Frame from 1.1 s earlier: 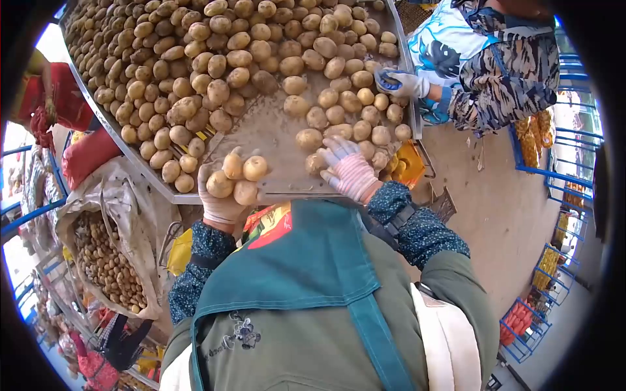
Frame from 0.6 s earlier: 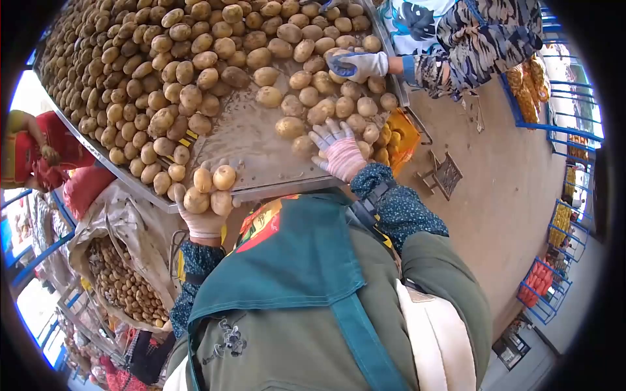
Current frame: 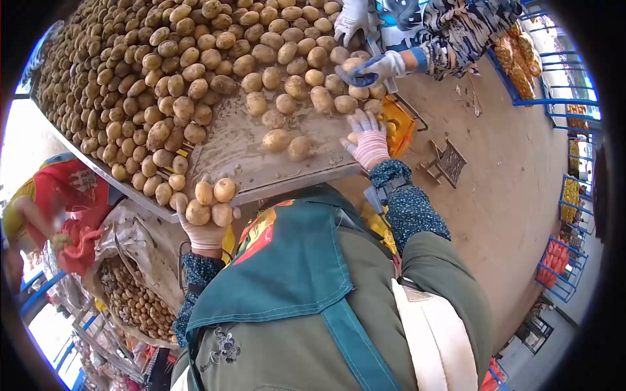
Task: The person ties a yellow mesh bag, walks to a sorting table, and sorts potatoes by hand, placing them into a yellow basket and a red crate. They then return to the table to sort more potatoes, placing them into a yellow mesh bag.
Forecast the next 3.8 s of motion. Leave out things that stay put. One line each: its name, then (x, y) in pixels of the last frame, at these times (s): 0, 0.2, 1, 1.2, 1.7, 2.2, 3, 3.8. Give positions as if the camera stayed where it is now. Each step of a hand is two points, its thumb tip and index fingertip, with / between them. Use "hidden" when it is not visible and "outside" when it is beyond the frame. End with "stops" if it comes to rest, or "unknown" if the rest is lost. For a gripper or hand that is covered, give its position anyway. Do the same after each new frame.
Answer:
bunch of potatoes: (210, 202) (210, 206) (220, 214) (234, 206) (250, 203) (266, 195) (258, 195) (246, 191)
yellow oval potato: (277, 141) (277, 141) (277, 141) (304, 97) (319, 96) (326, 107) (334, 122) (276, 117)
round brown potato: (300, 149) (300, 149) (300, 149) (307, 133) (321, 144) (319, 143) hidden hidden
long brown potato: (322, 100) (322, 100) (322, 100) (331, 110) (348, 129) hidden hidden hidden
left hand: (234, 204)/(218, 180) (193, 210)/(197, 185) (185, 223)/(208, 193) (194, 217)/(218, 185) (229, 208)/(244, 180) (239, 199)/(264, 172) (239, 202)/(243, 174) (202, 194)/(233, 161)
right hand: (345, 142)/(349, 119) (355, 130)/(370, 111) (351, 141)/(339, 120) (307, 125)/(302, 93) (351, 140)/(346, 116) (309, 128)/(304, 97) (342, 129)/(336, 107) (267, 117)/(259, 112)

